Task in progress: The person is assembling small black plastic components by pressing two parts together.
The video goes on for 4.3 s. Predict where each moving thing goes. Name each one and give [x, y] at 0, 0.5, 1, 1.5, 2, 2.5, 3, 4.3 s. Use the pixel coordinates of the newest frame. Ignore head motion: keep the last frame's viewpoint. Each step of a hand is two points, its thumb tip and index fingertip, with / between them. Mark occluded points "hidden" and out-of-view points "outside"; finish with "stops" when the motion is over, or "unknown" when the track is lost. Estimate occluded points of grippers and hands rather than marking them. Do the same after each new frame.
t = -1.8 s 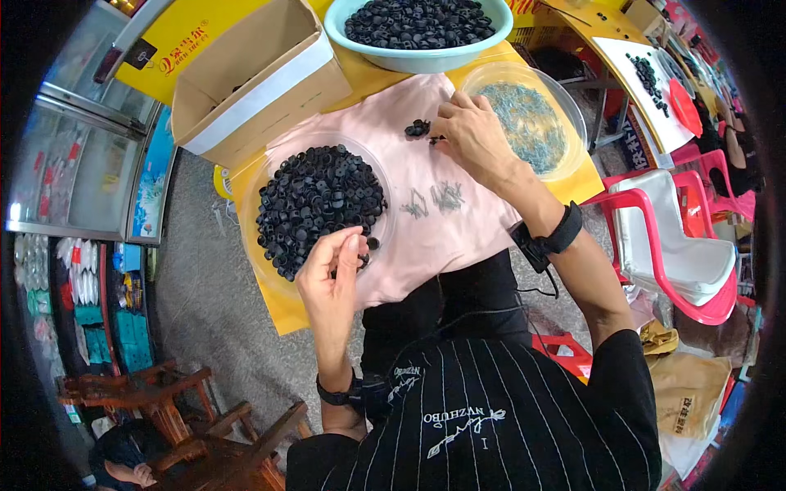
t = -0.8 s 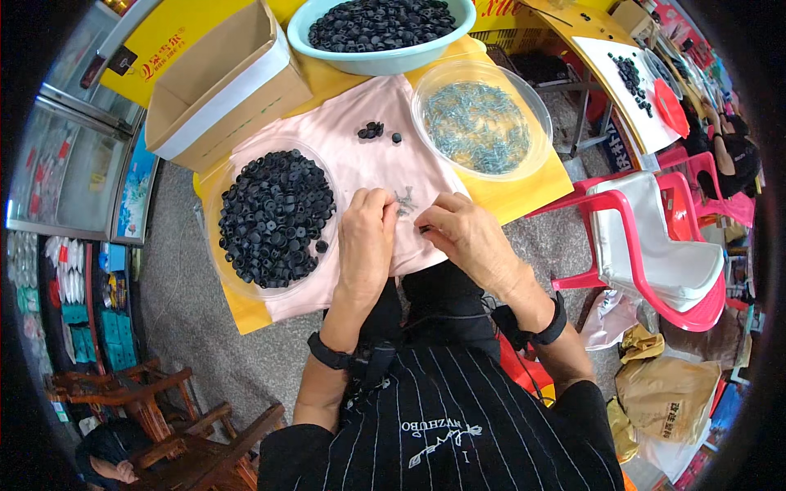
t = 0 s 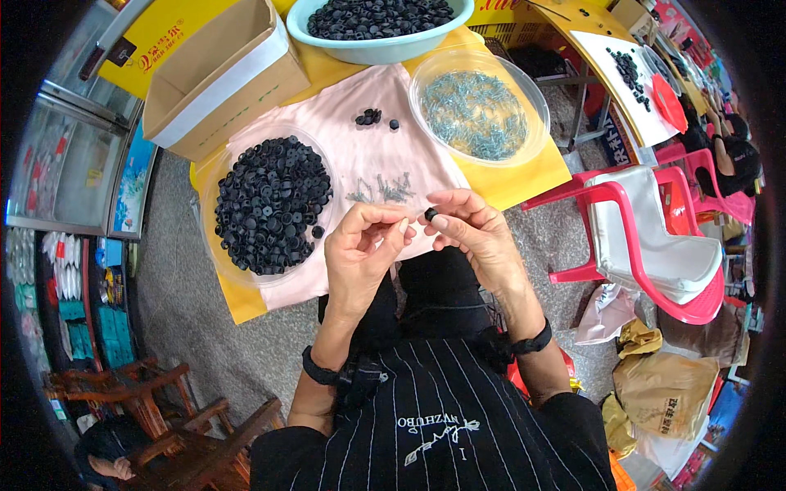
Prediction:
small black plastic insert: [431, 214] [429, 217] [405, 226] [394, 228] [398, 226] [396, 231] hidden [416, 230]
tiny metal spring: [411, 220] [402, 223] [396, 228] [387, 226] [389, 226] [390, 232] hidden hidden
left hand: [402, 225]/[399, 218] [391, 229]/[397, 216] [384, 230]/[385, 209] [377, 229]/[376, 206] [375, 228]/[373, 210] [380, 238]/[382, 221] [397, 243]/[404, 220] [285, 204]/[279, 194]
right hand: [438, 220]/[429, 209] [438, 225]/[434, 211] [419, 230]/[406, 217] [410, 231]/[392, 220] [412, 229]/[393, 218] [408, 235]/[398, 225] [411, 239]/[403, 227] [422, 236]/[415, 223]

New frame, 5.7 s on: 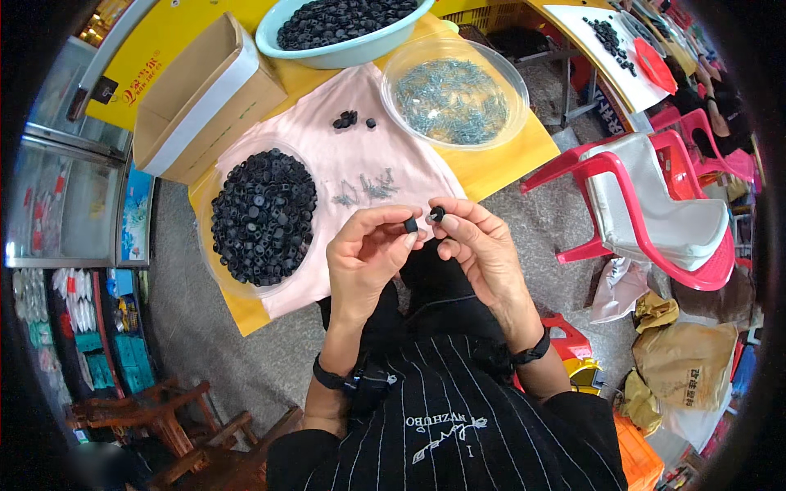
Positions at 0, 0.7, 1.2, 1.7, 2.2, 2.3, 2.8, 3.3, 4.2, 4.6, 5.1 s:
small black plastic insert: [437, 214] [426, 221] [415, 222] stops
round black plastic cap: [410, 225] [402, 225] [392, 225] [402, 226] [395, 229] [394, 230] [407, 227] stops
tiny metal spring: [429, 218] [418, 220] [408, 220] hidden hidden hidden hidden hidden hidden hidden hidden
left hand: [410, 237]/[403, 211] [400, 238]/[390, 213] [386, 235]/[381, 214] [399, 239]/[392, 216] [391, 239]/[383, 215] [389, 242]/[380, 218] [398, 242]/[392, 217] [401, 242]/[399, 217] [402, 237]/[397, 219] stops
right hand: [449, 220]/[434, 203] [433, 229]/[426, 209] [425, 230]/[417, 211] [419, 240]/[417, 213] [426, 241]/[424, 215] [423, 243]/[421, 217] [429, 245]/[422, 213] [430, 236]/[419, 212] [416, 243]/[416, 208] stops

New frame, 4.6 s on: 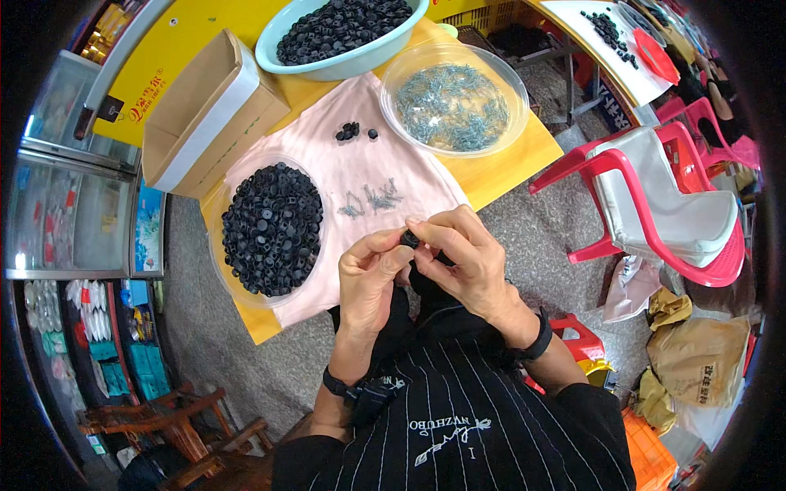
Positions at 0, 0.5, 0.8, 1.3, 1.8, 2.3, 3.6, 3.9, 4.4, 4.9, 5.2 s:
small black plastic insert: [411, 238] [413, 235] [419, 232] [394, 233] [388, 240] [358, 54] hidden hidden hidden hidden hidden
round black plastic cap: [408, 239] [411, 235] [417, 232] [391, 234] [387, 241] [357, 55] hidden hidden hidden hidden hidden
small black plastic insert: [372, 134] [372, 134] [372, 134] [372, 134] [372, 134] [372, 134] [423, 202] [425, 205] hidden hidden hidden
left hand: [404, 251]/[399, 232] [406, 247]/[402, 234] [402, 245]/[402, 231] [392, 248]/[366, 218] [392, 254]/[368, 221] [307, 246]/[294, 227] [375, 212]/[368, 202] [374, 212]/[368, 207] [381, 220]/[377, 212] [390, 227]/[385, 223] [387, 226]/[387, 226]
right hand: [420, 254]/[416, 222] [417, 255]/[417, 224] [419, 247]/[421, 216] [403, 247]/[396, 215] [402, 250]/[387, 226] [357, 77]/[359, 55] [436, 209]/[440, 200] [434, 214]/[429, 202] [404, 205]/[406, 191] [410, 216]/[411, 210] [406, 214]/[407, 209]

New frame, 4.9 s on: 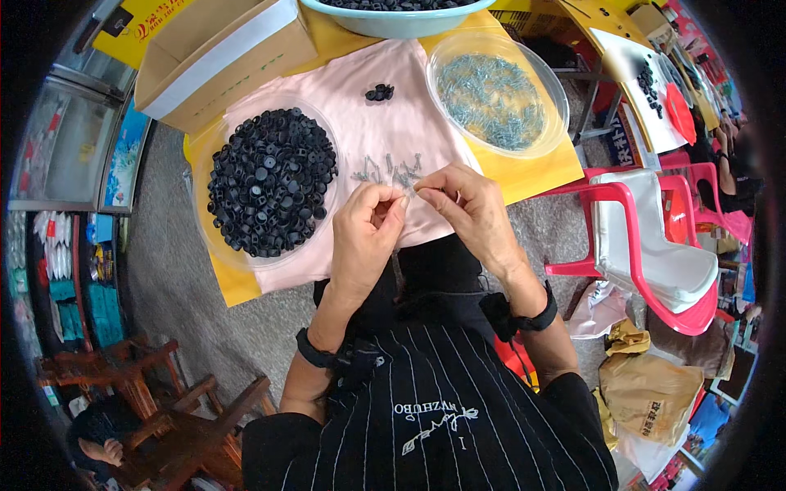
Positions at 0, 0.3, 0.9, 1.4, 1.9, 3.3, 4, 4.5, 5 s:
small black plastic insert: hidden hidden [441, 192] [441, 192] [441, 192] [448, 195] [445, 237] [440, 238] [429, 237]
tiny metal spring: [409, 194] [408, 191] [408, 212] [400, 219] hidden [412, 216] [433, 237] [432, 243] [418, 238]
left hand: [404, 203]/[399, 198] [400, 202]/[399, 202] [395, 220]/[394, 214] [392, 212]/[390, 207] [384, 209]/[383, 210] [404, 228]/[401, 216] [419, 249]/[421, 234] [419, 259]/[425, 244] [412, 248]/[404, 231]
right hand: [428, 197]/[429, 190] [424, 193]/[425, 188] [417, 196]/[416, 214] [415, 200]/[416, 223] [402, 210]/[417, 223] [454, 202]/[454, 184] [457, 237]/[443, 223] [450, 236]/[437, 226] [439, 236]/[428, 226]

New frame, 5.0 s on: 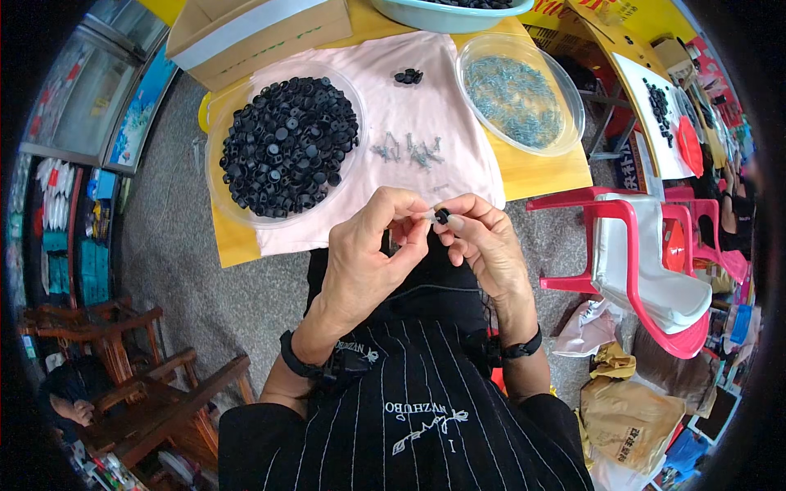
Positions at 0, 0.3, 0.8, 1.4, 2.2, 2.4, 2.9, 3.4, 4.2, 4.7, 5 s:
small black plastic insert: [442, 216] [436, 216] [431, 223] [430, 213] [409, 205] [423, 222] [449, 221] [456, 218] [447, 211] [436, 213] [436, 215]
round black plastic cap: hidden hidden hidden hidden [390, 185] [406, 198] [412, 217] [432, 216] stops
left hand: [424, 226]/[419, 205] [419, 226]/[419, 205] [420, 230]/[419, 208] [322, 145]/[320, 129] [387, 202]/[380, 184] [399, 214]/[393, 195] [412, 233]/[406, 205] [428, 233]/[424, 202] [420, 226]/[422, 199] [418, 228]/[424, 205] [417, 229]/[422, 210]
right hand: [450, 219]/[440, 208] [445, 220]/[437, 209] [436, 228]/[432, 216] [432, 225]/[431, 208] [413, 214]/[412, 198] [424, 228]/[424, 208] [452, 230]/[447, 213] [457, 229]/[457, 210] [446, 226]/[454, 203] [444, 232]/[450, 206] [441, 234]/[449, 206]

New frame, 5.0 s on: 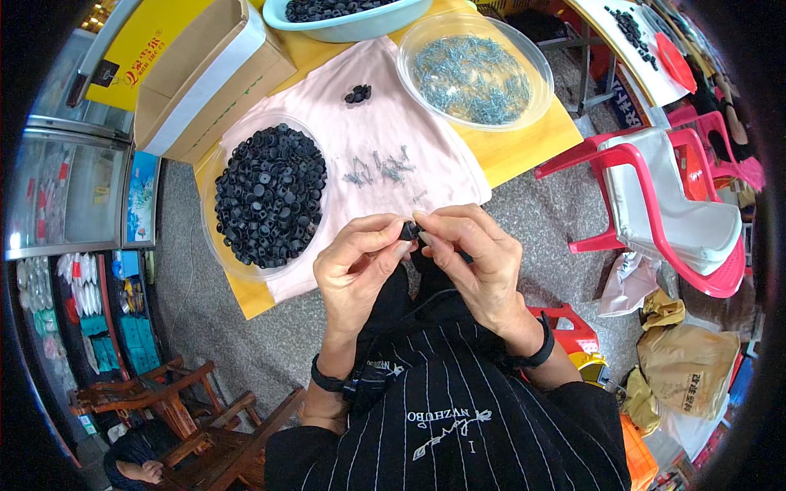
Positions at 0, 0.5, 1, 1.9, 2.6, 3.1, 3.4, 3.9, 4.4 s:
small black plastic insert: [414, 230] [412, 231] [412, 225] [398, 203] hidden hidden hidden hidden hidden
round black plastic cap: [408, 231] [405, 231] [408, 225] [396, 203] hidden hidden hidden hidden hidden
small cluster of black plastic inserts: [357, 95] [357, 95] [357, 95] [357, 95] [357, 95] [360, 98] [371, 120] [375, 122] [379, 124]
left hand: [403, 246]/[401, 227] [400, 248]/[394, 228] [405, 245]/[397, 228] [386, 219]/[384, 202] [394, 208]/[392, 198] [400, 209]/[397, 199] [397, 205]/[394, 198] [398, 202]/[396, 193] [418, 198]/[414, 189]
right hand: [427, 245]/[425, 217] [419, 250]/[417, 214] [417, 243]/[416, 211] [407, 219]/[402, 185] outside [370, 105]/[360, 94] [384, 133]/[370, 116] [361, 116]/[357, 103] [447, 186]/[443, 171]

